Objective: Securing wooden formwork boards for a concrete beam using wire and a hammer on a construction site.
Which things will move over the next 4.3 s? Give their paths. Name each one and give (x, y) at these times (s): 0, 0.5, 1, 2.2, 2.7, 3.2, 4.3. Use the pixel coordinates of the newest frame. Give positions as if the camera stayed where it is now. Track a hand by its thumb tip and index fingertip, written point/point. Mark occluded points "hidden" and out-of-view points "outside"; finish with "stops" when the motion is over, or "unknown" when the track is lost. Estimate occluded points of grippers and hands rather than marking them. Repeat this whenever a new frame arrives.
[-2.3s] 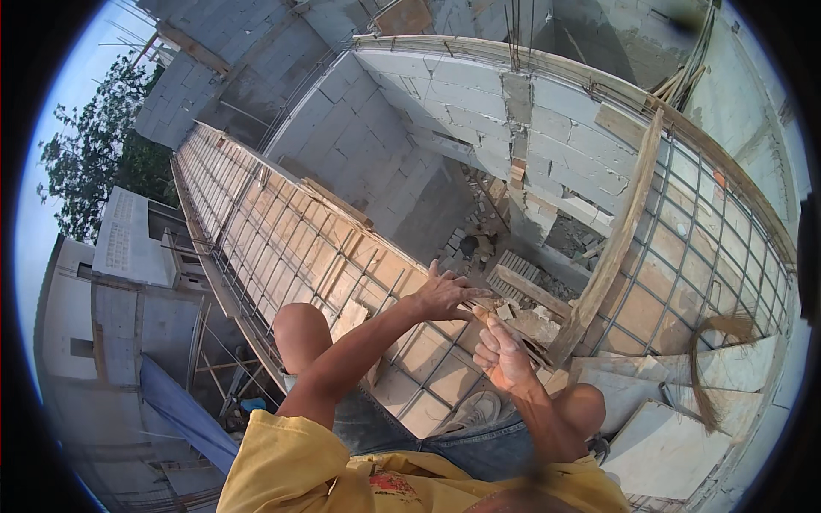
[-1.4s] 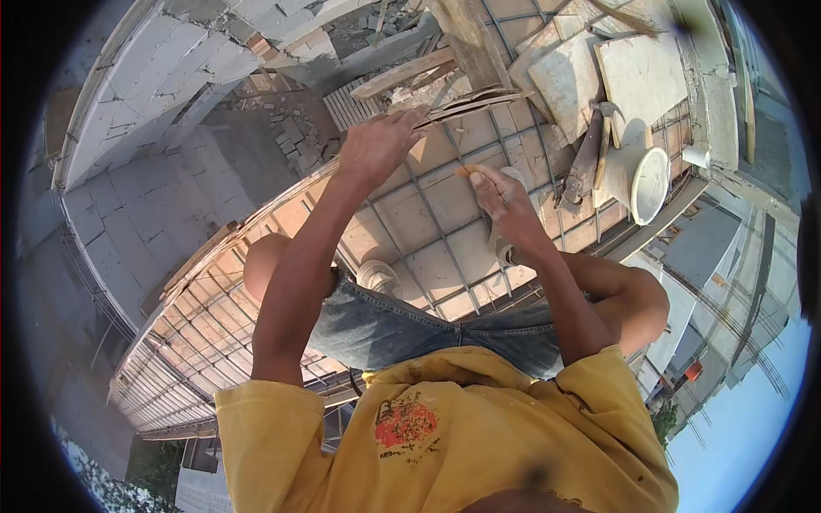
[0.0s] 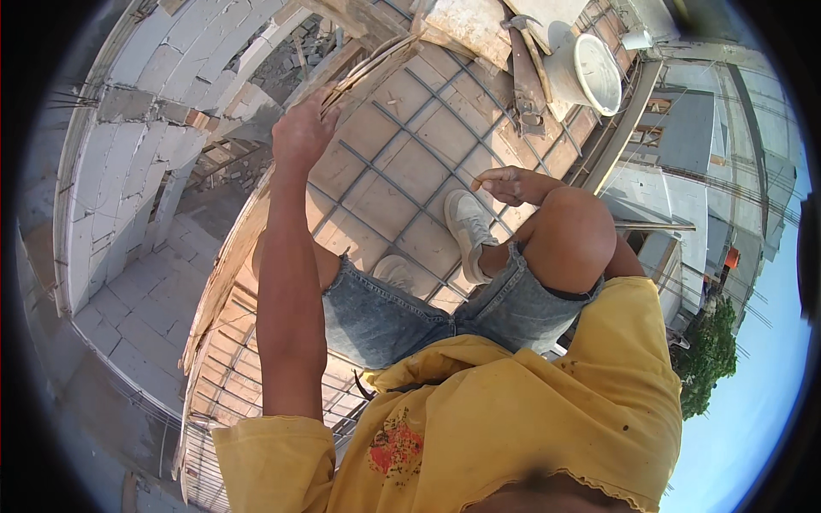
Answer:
thin tie wire: (417, 147) (432, 94) (416, 200) (373, 130) (382, 151) (342, 138) (356, 133)
long plywood formwork board: (259, 205) (264, 197) (278, 180) stops
left hand: (343, 104)/(327, 84) (348, 103)/(322, 92) (356, 149)/(347, 145) (375, 149)/(362, 144) (374, 157)/(376, 151) (342, 172)/(338, 164) (375, 148)/(368, 138)
right hand: (483, 183)/(472, 191) (495, 107)/(467, 88) (498, 225)/(485, 222) (408, 168)/(401, 166) (423, 134)/(422, 131) (368, 130)/(365, 127) (368, 123)/(371, 120)

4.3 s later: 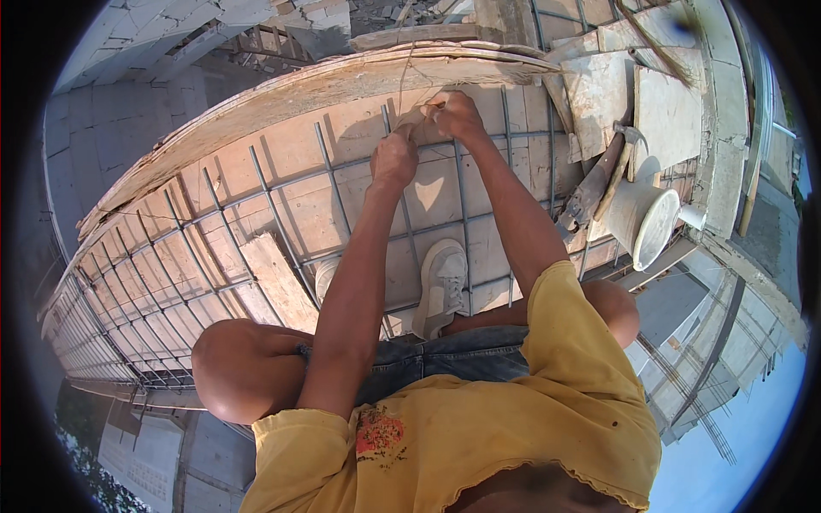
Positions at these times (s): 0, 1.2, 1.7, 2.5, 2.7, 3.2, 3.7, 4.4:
thin tie wire: (403, 109) (363, 103) (380, 107) (404, 142) (409, 135) (421, 147) (415, 139) (410, 141)
long plywood formwork board: (293, 99) (293, 99) (293, 99) (293, 99) (293, 99) (293, 99) (267, 107) (285, 95)
left hand: (410, 138)/(410, 123) (412, 127)/(403, 116) (415, 146)/(409, 135) (405, 139)/(404, 134) (415, 135)/(414, 132) (401, 44)/(386, 7) (423, 22)/(407, 20) (395, 88)/(378, 68)
right hand: (422, 109)/(426, 109) (413, 166)/(437, 153) (424, 165)/(429, 160) (416, 203)/(422, 194) (426, 168)/(433, 166) (431, 181)/(427, 177) (423, 183)/(419, 181) (420, 187)/(421, 186)

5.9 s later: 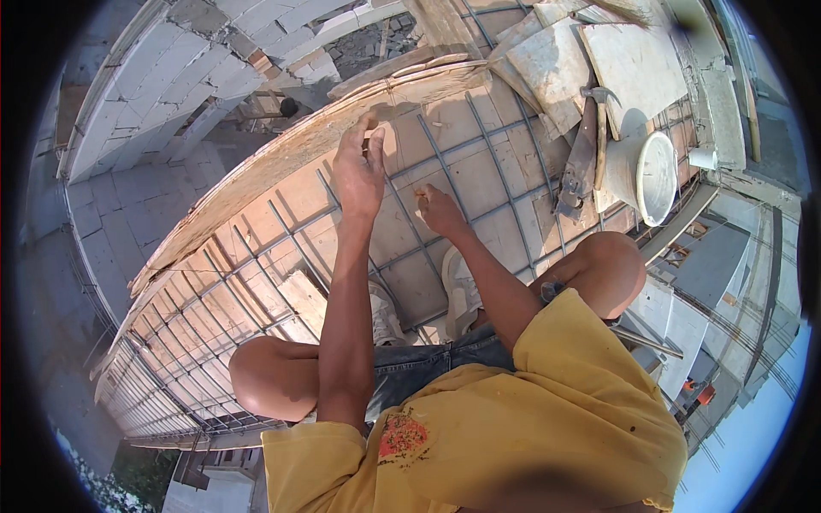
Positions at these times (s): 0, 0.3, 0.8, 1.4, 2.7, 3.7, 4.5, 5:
thin tie wire: (399, 154) (401, 156) (407, 164) (408, 156) (412, 156) (414, 154) (409, 138) (413, 141)
left hand: (381, 127)/(380, 116) (397, 86)/(385, 68) (403, 97)/(389, 77) (400, 108)/(389, 81) (400, 109)/(386, 86) (410, 101)/(389, 87) (411, 177)/(401, 163) (408, 180)/(409, 168)
right hand: (419, 199)/(418, 193) (419, 199)/(417, 194) (426, 203)/(421, 195) (413, 189)/(424, 180) (419, 178)/(424, 176) (424, 177)/(425, 177) (413, 144)/(410, 137) (405, 145)/(400, 137)

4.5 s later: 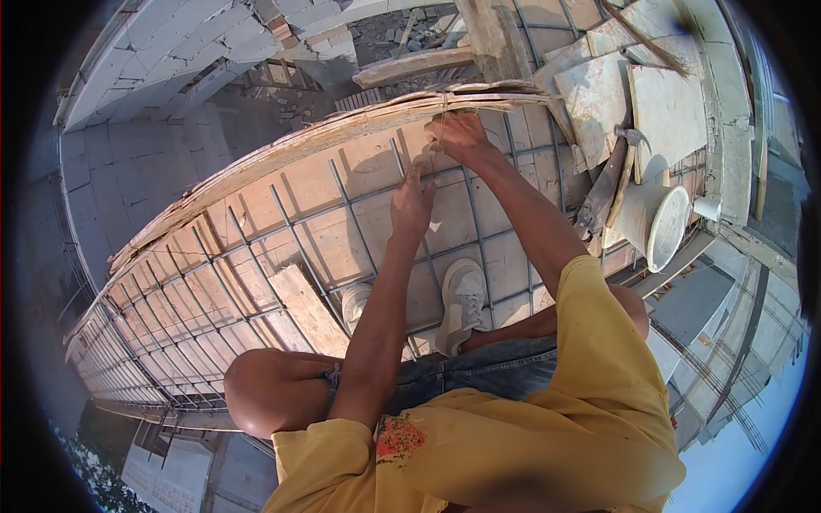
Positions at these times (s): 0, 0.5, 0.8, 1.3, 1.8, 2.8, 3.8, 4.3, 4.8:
thin tie wire: (434, 139) (435, 141) (437, 134) (433, 144) (428, 152) (432, 133) (428, 157) (436, 161) (433, 164)
left hand: (429, 181)/(421, 164) (424, 183)/(426, 170) (426, 177)/(427, 167) (430, 188)/(424, 182) (442, 199)/(437, 188) (423, 179)/(425, 170) (421, 212)/(422, 201) (435, 212)/(424, 201) (442, 211)/(433, 198)
right hand: (435, 145)/(434, 137) (426, 144)/(422, 135) (426, 138)/(419, 127) (452, 160)/(458, 146) (439, 179)/(432, 186) (424, 146)/(423, 137) (435, 192)/(428, 192) (440, 201)/(437, 200) (453, 203)/(447, 203)

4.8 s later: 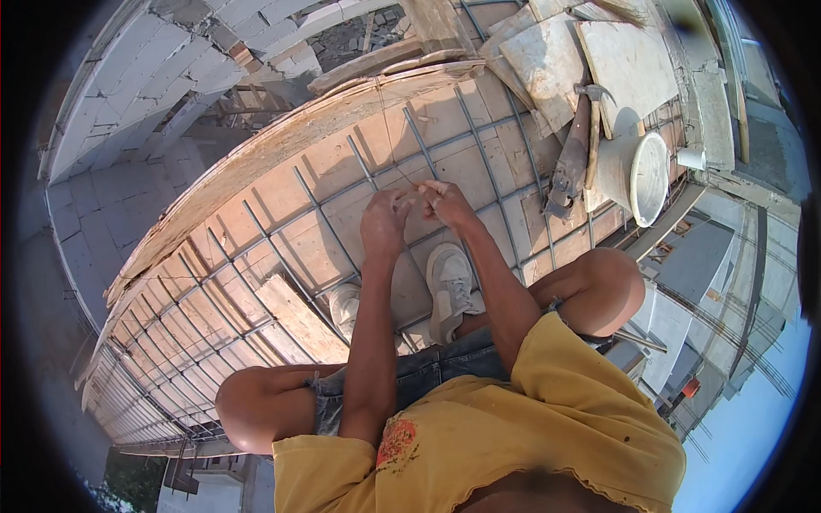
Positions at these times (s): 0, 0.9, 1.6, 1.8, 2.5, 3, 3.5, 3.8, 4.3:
thin tie wire: (393, 156) (396, 127) (401, 133) (396, 131) (403, 113) (402, 120) stops
left hand: (408, 201)/(398, 190) (400, 157)/(395, 149) (398, 159)/(389, 151) (399, 159)/(384, 145) stops
right hand: (420, 192)/(415, 193) (430, 124)/(429, 117) (438, 137)/(441, 131) (415, 139)/(414, 133) (402, 131)/(402, 129) (404, 139)/(400, 134) (409, 133)/(399, 128) (406, 140)/(402, 134) (412, 146)/(409, 141)

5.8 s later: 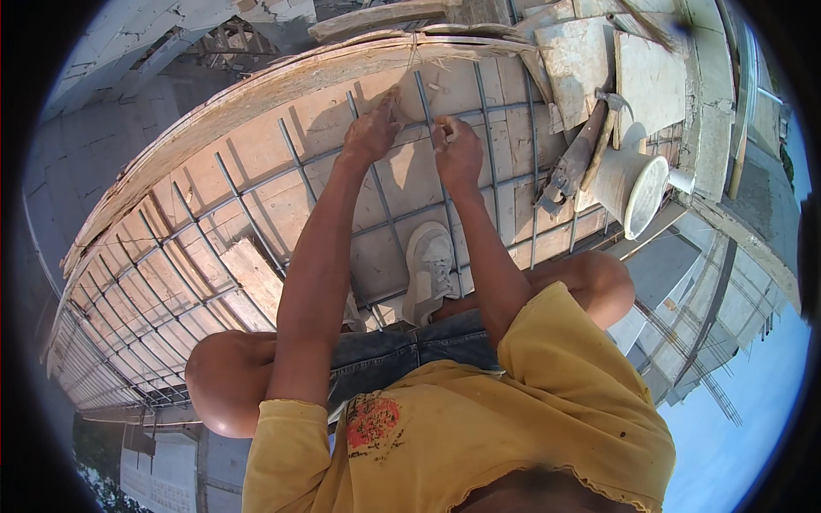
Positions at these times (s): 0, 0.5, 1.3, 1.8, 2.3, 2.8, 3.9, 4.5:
thin tie wire: (405, 87) (400, 86) (400, 101) (399, 99) (395, 120) (402, 99) (404, 100) (395, 92)
left hand: (402, 125)/(394, 87) (401, 124)/(395, 88) (404, 122)/(405, 118) (402, 122)/(402, 112) (398, 130)/(392, 114) (398, 134)/(391, 113) (399, 148)/(399, 138) (392, 133)/(390, 118)
right hand: (437, 130)/(438, 120) (401, 162)/(429, 137) (410, 139)/(425, 133) (407, 137)/(416, 139) (420, 205)/(424, 204) (425, 102)/(428, 100) (406, 154)/(403, 132) (416, 108)/(416, 104)

